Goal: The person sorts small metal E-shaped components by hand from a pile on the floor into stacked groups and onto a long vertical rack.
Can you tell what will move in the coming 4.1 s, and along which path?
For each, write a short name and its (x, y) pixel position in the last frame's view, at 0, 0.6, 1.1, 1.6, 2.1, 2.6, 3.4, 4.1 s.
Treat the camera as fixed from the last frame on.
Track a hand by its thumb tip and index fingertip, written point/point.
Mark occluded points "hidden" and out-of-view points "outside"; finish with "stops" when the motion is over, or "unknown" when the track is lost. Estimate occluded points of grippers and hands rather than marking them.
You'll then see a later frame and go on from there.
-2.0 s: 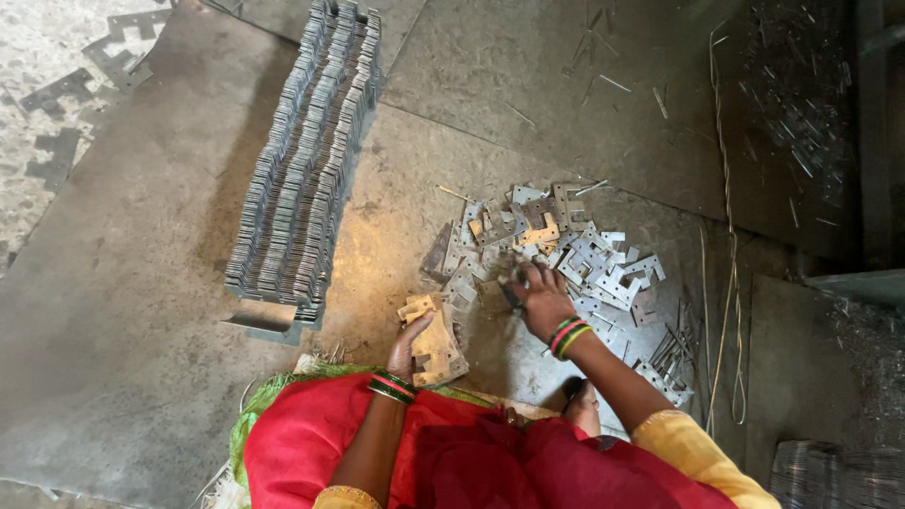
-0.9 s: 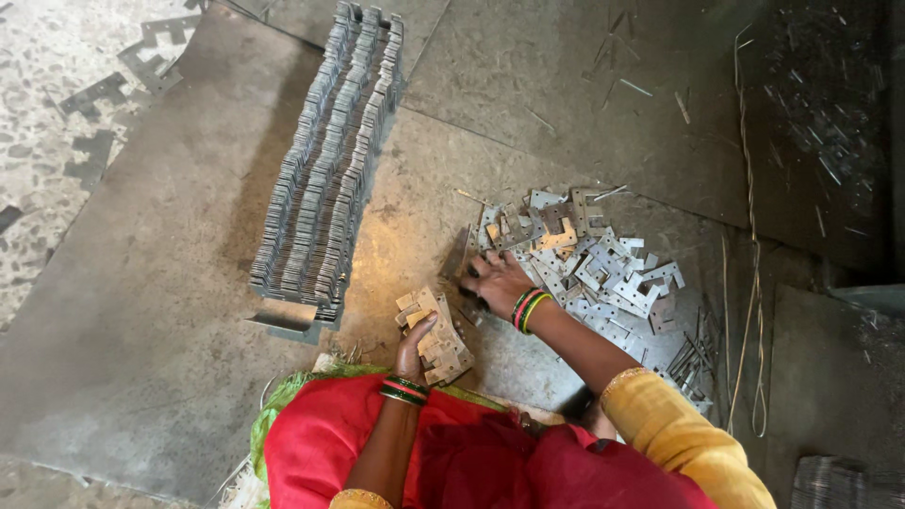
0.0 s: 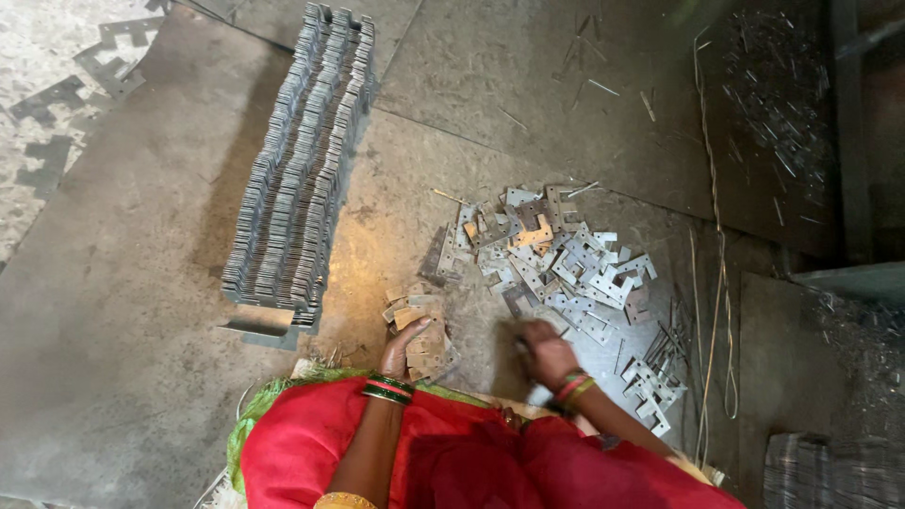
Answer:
thick stack of E-shaped metal plates: (421, 334) (493, 351) (475, 343) (487, 337) (482, 329) (390, 316) (262, 290) (259, 300)
left hand: (423, 321)/(425, 311) (495, 358)/(496, 338) (442, 308)/(464, 303) (473, 353)/(467, 306) (450, 345)/(456, 313) (356, 347)/(340, 295) (218, 311)/(212, 283) (209, 317)/(225, 298)
right hand: (525, 347)/(525, 329) (496, 372)/(513, 324) (478, 364)/(500, 315) (498, 357)/(509, 309) (508, 345)/(510, 310) (437, 333)/(431, 280) (302, 316)/(301, 262) (296, 327)/(281, 269)

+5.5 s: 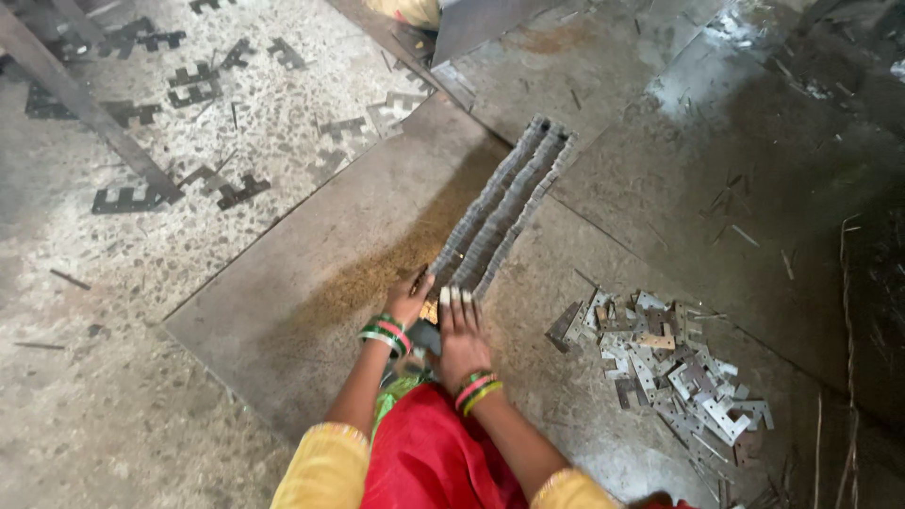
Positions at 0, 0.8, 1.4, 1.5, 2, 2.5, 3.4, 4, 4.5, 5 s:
small stack of E-shaped metal plates: hidden hidden hidden hidden hidden hidden (571, 321) (574, 323) (560, 331) (562, 339)
left hand: (432, 275)/(426, 268) (431, 290)/(428, 270) (428, 291)/(425, 268) (430, 290)/(427, 270) (420, 278)/(421, 269) (422, 281)/(422, 268) (571, 338)/(575, 337) (568, 325)/(575, 328) (559, 314)/(568, 313) (555, 306)/(574, 308)
right hand: (424, 350)/(448, 293) (419, 363)/(450, 303) (427, 370)/(449, 305) (427, 363)/(457, 306) (441, 315)/(479, 300) (435, 316)/(481, 298) (622, 345)/(616, 324) (620, 351)/(617, 332) (631, 345)/(612, 332) (615, 338)/(626, 337)

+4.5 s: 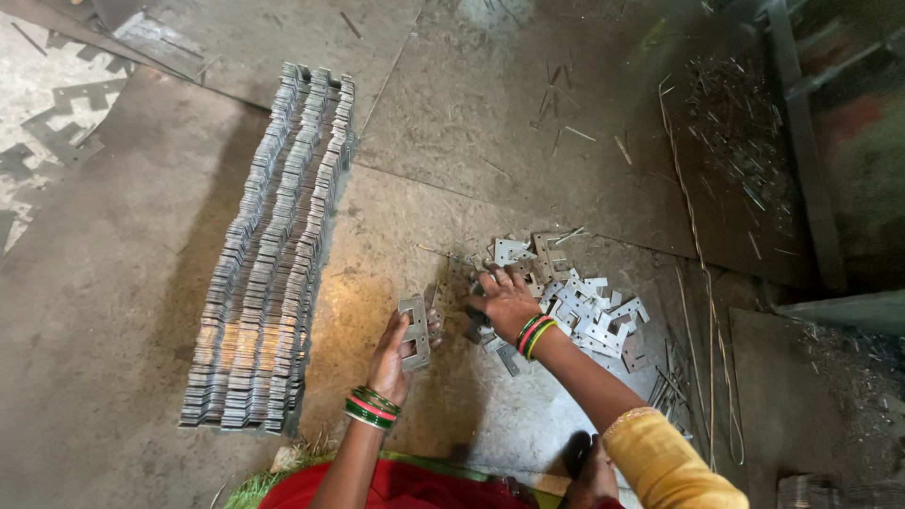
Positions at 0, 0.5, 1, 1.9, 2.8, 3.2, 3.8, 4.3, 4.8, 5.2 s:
small stack of E-shaped metal plates: (413, 332) (415, 345) (414, 343) (415, 349) (393, 336) (387, 333) (397, 327) (384, 327) stops
left hand: (403, 316)/(418, 304) (392, 313)/(419, 299) (397, 313)/(406, 296) (403, 316)/(406, 301) (363, 305)/(385, 289) (354, 306)/(377, 299) (380, 312)/(380, 294) (354, 305)/(360, 285) (346, 305)/(377, 299) (332, 308)/(386, 297)
right hand: (494, 309)/(472, 301) (476, 311)/(488, 302) (487, 321)/(490, 311) (454, 286)/(475, 279) (459, 309)/(429, 303) (453, 302)/(446, 285) (442, 311)/(415, 294) (455, 286)/(441, 273) (429, 303)/(425, 290) (436, 294)/(433, 265)

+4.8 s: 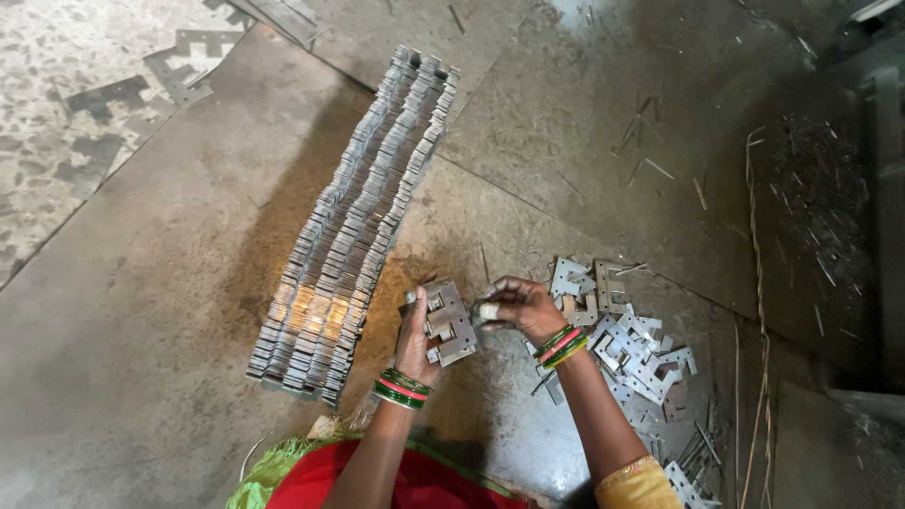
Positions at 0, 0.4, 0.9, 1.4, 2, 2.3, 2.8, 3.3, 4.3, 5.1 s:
small stack of E-shaped metal plates: (447, 322) (443, 326) (475, 344) (445, 332) (446, 325) (441, 334) (334, 362) (318, 349) (323, 352) hidden
few flat E-shaped metal plates: hidden hidden hidden hidden hidden hidden hidden hidden (342, 321) (306, 380)
left hand: (416, 291)/(441, 291) (402, 291)/(452, 292) (475, 319)/(436, 271) (412, 288)/(424, 272) (375, 382)/(374, 362) (272, 356)/(264, 343) (287, 330)/(285, 325) (271, 325)/(286, 316) (292, 345)/(279, 314) (258, 328)/(269, 303)
right hand: (491, 307)/(489, 293) (495, 298)/(498, 269) (474, 355)/(473, 328) (450, 347)/(464, 309) (452, 338)/(462, 318) (444, 339)/(451, 319) (366, 400)/(355, 366) (337, 389)/(340, 354) (375, 323)/(366, 311) (370, 369)/(337, 352)

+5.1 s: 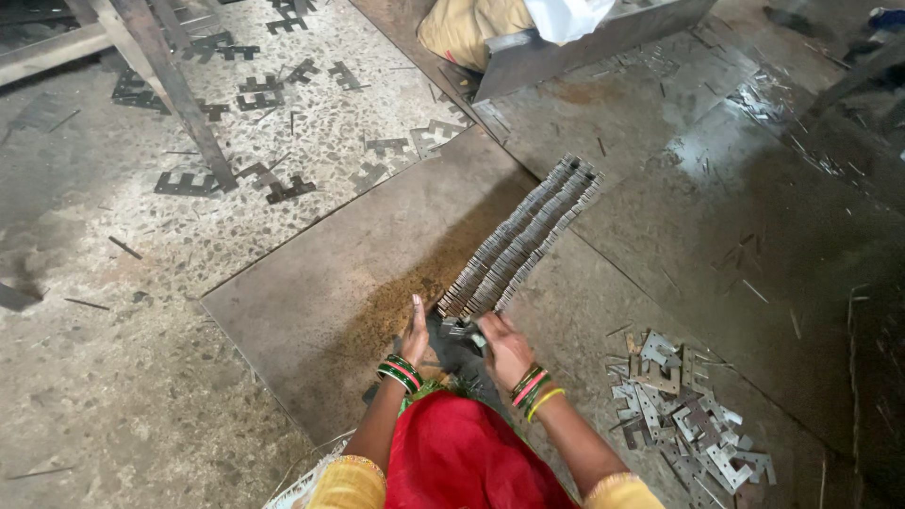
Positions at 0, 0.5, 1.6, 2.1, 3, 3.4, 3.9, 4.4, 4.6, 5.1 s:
few flat E-shaped metal plates: (464, 329) (457, 328) (431, 298) (475, 372) (498, 367) (523, 334) (491, 326) (483, 331) (504, 321) (480, 322)
left hand: (416, 306)/(418, 298) (417, 306)/(423, 302) (378, 311)/(400, 301) (431, 280)/(433, 280) (443, 294)/(447, 288) (445, 299)/(445, 308) (444, 300)/(446, 294) (445, 295)/(445, 291) stops
right hand: (505, 338)/(492, 315) (483, 336)/(471, 312) (469, 307)/(458, 285) (504, 368)/(498, 365) (497, 372)/(501, 357) (514, 355)/(540, 334) (496, 357)/(525, 322) (494, 362)/(503, 325) (500, 353)/(520, 316) (500, 358)/(511, 319)

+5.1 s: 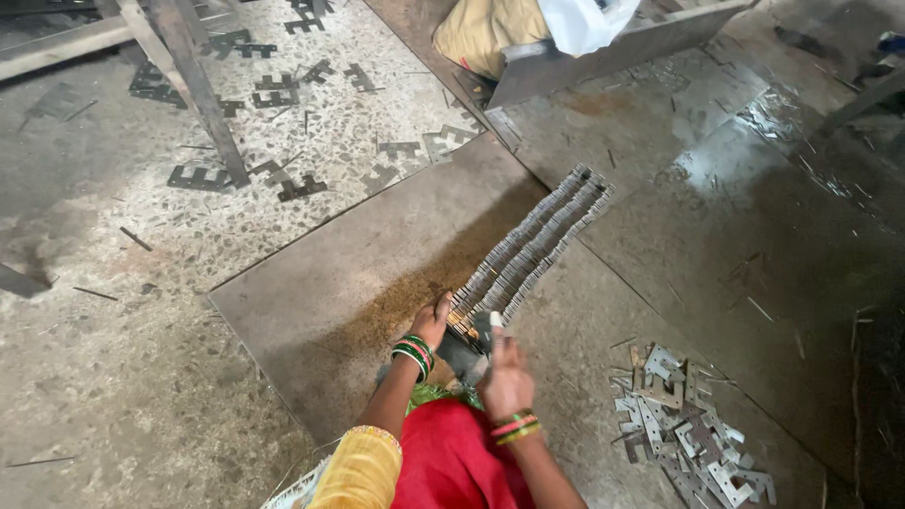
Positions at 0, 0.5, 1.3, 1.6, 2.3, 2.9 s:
few flat E-shaped metal plates: (485, 331) (573, 381) (610, 391) (581, 390) hidden hidden
left hand: (449, 300)/(449, 298) (448, 295)/(448, 299) (445, 292)/(440, 312) (444, 285)/(438, 303) (569, 399)/(573, 379) (581, 478)/(582, 452)
right hand: (504, 369)/(517, 330) (568, 402)/(588, 373) (613, 390)/(633, 378) (580, 391)/(588, 382) (575, 394)/(584, 366) (660, 443)/(655, 383)

